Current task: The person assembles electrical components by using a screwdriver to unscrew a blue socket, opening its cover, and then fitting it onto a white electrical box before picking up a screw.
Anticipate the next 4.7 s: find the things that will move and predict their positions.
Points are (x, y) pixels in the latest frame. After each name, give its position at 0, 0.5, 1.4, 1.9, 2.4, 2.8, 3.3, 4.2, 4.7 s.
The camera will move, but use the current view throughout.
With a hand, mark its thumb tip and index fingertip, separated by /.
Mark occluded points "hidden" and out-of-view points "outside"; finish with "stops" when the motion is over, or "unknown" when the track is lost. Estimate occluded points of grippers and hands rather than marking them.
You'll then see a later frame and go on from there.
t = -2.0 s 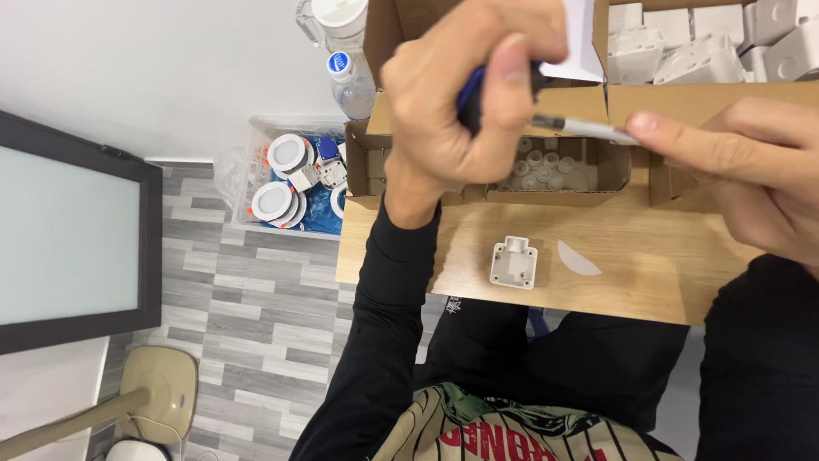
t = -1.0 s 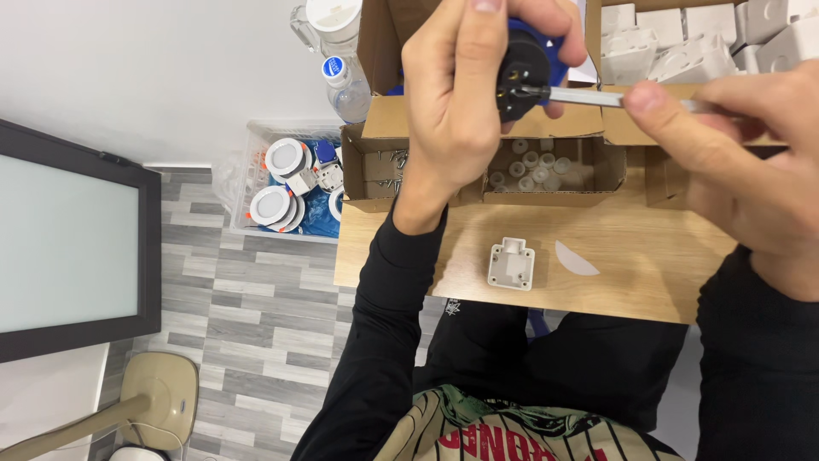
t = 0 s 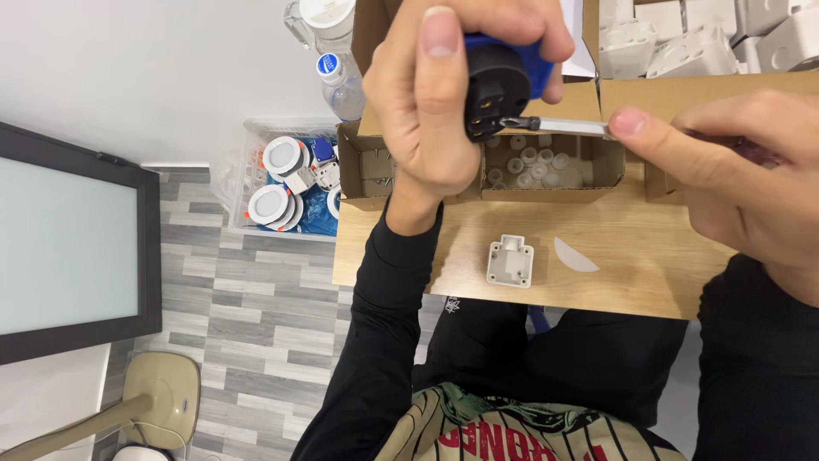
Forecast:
blue socket with hinged cover and black back: (502, 79) (504, 74) (448, 42) outside outside (604, 19) (657, 68) (635, 116) (634, 107)
screwdriver with orange handle: (589, 128) (666, 128) (653, 76) (762, 77) (782, 50) (751, 67) (686, 154) outside outside
left hand: (439, 22)/(524, 33) (461, 4)/(538, 38) (393, 28)/outside (367, 17)/outside (579, 53)/outside (612, 112)/outside (698, 150)/outside (608, 48)/(691, 63) (596, 39)/(677, 80)
right hand: (692, 109)/(627, 118) (703, 104)/(607, 116) (707, 98)/(696, 61) (799, 75)/(813, 28) (798, 55)/outside (727, 66)/outside (636, 119)/(711, 28) (693, 194)/(731, 56) (796, 108)/(706, 49)

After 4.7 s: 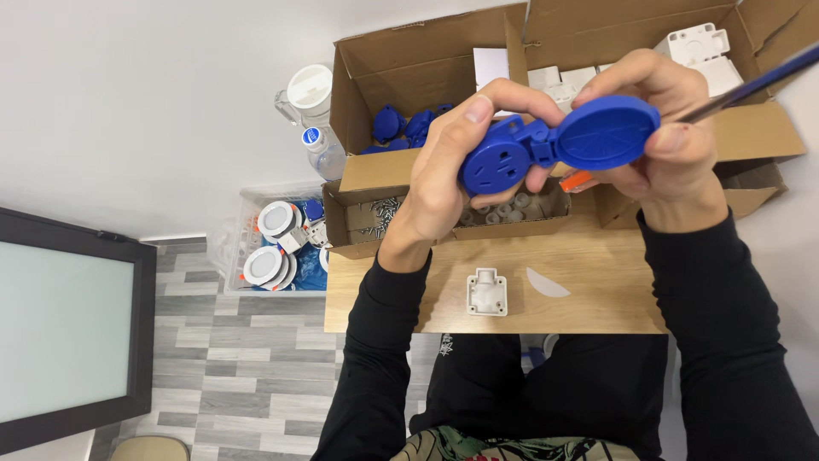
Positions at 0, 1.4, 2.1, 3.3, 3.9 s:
blue socket with hinged cover and black back: (537, 147) (544, 144) (539, 134) (553, 122) (548, 121)
screwdriver with orange handle: (697, 113) (676, 91) (643, 137) (673, 167) (654, 170)
left hand: (487, 104)/(557, 126) (493, 104)/(564, 122) (512, 104)/(563, 84) (585, 164)/(556, 67) (538, 143)/(555, 84)
right hand: (651, 138)/(589, 102) (657, 115)/(580, 99) (557, 187)/(588, 79) (605, 107)/(607, 77) (576, 129)/(609, 70)

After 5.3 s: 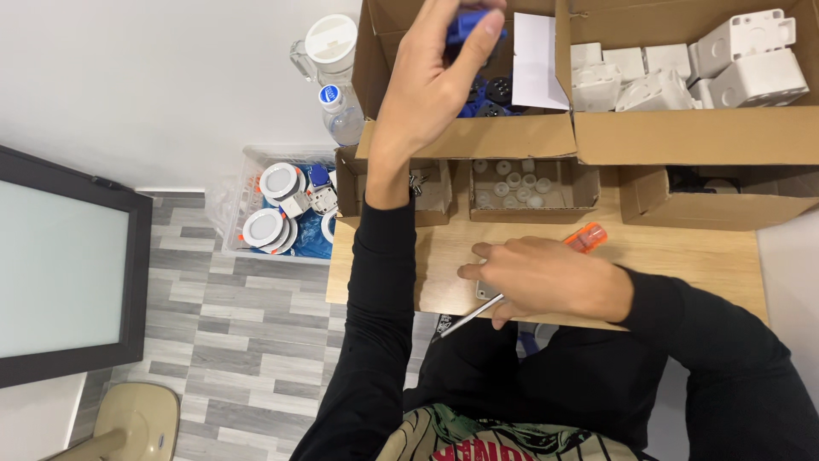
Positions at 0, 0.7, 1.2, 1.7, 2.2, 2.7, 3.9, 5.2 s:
blue socket with hinged cover and black back: (468, 31) (485, 77) stops
screwdriver with orange handle: (493, 302) (554, 250) (657, 232) (677, 233) (685, 234) (679, 237) (671, 235) (691, 228)
white electrical box: (486, 287) (520, 226) (592, 166) (607, 163) (606, 172) (603, 175) (602, 160) (622, 148)
left hand: (493, 23)/(500, 15) (495, 51)/(466, 32) (603, 184)/(629, 114) (561, 181)/(640, 92) (556, 198)/(637, 94) (554, 202)/(632, 93) (569, 219)/(612, 75) (574, 191)/(618, 42)
right hand: (499, 324)/(470, 276) (546, 267)/(500, 212) (599, 198)/(613, 145) (572, 215)/(648, 136) (581, 222)/(667, 149) (584, 223)/(653, 171) (579, 200)/(644, 170) (580, 199)/(707, 138)

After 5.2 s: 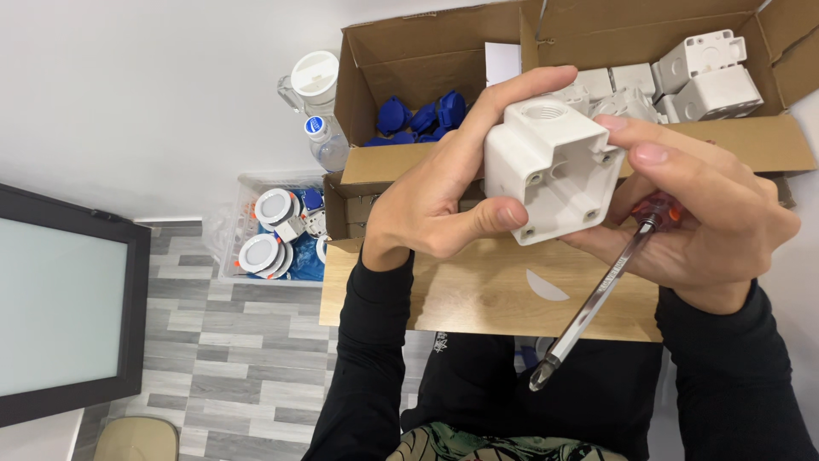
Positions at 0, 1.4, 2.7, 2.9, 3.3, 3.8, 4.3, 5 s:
screwdriver with orange handle: (641, 238) (648, 229) (650, 229) (651, 227) (669, 236) (659, 355) (631, 362) (665, 354)
white electrical box: (553, 173) (564, 160) (556, 158) (557, 156) (558, 133) (477, 83) (483, 81) (473, 90)
left hand: (524, 211)/(559, 74) (555, 212)/(512, 127) (569, 208)/(516, 116) (570, 206)/(519, 115) (550, 174)/(521, 75) (492, 141)/(430, 34) (502, 137)/(431, 35) (497, 147)/(418, 46)
right hand: (544, 215)/(645, 156) (591, 204)/(660, 143) (587, 202)/(651, 143) (581, 202)/(651, 141) (599, 185)/(663, 145) (728, 439)/outside outside outside

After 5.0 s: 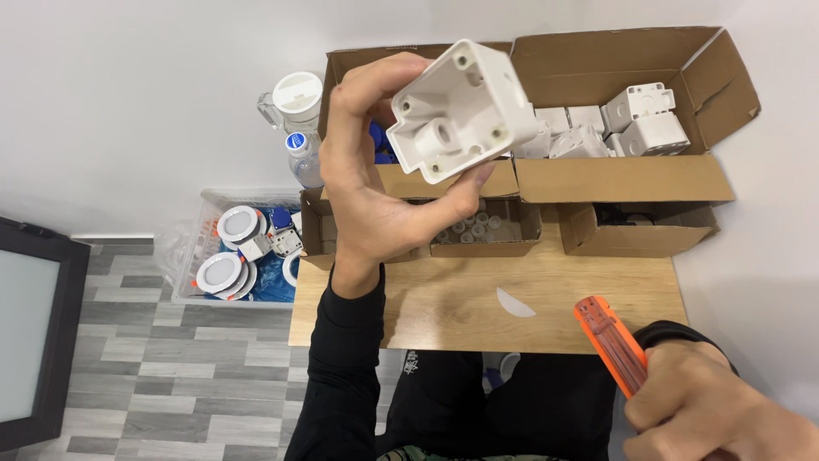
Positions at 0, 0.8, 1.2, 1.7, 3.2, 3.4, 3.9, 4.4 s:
screwdriver with orange handle: (623, 359) (638, 340) (673, 271) (700, 292) (615, 104) (627, 103) (758, 156) (577, 284)
white electrical box: (461, 113) (472, 135) (485, 124) (490, 139) hidden hidden hidden hidden
left hand: (480, 165)/(415, 70) (489, 177)/(442, 85) (495, 172)/(432, 89) (500, 189)/(481, 87) (539, 148)/(529, 114) (526, 153)/(510, 120) (247, 182)/(236, 175) (290, 251)/(281, 237)
right hand: (665, 459)/(750, 455) (633, 443)/(633, 454) (673, 405)/(716, 377) (653, 253)/(638, 233) (640, 118)/(610, 93) (623, 107)/(640, 85) (708, 127)/(686, 132) (578, 289)/(552, 285)

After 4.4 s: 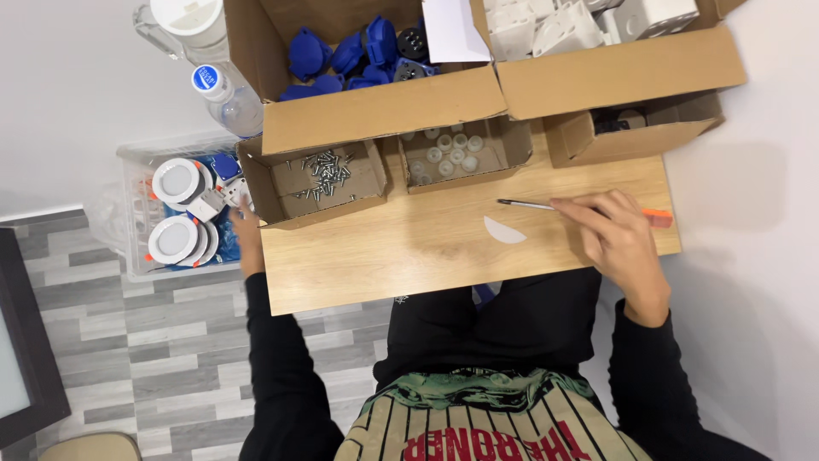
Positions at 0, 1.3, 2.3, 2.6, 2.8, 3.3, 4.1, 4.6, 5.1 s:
screwdriver with orange handle: (589, 211) (573, 236) (555, 228) (550, 225) (574, 240) (612, 239) stops
assembled white box with blue socket: hidden hidden (237, 222) (217, 303) (304, 310) (485, 264) stops
left hand: (250, 203)/(235, 190) (275, 163)/(263, 154) (247, 236)/(228, 224) (245, 308)/(199, 290) (334, 327)/(292, 288) (498, 286)/(494, 250) (498, 279)/(498, 258) (491, 279)/(502, 254) (489, 278)/(491, 261)
right hand: (581, 210)/(553, 209) (613, 237)/(602, 230) unknown

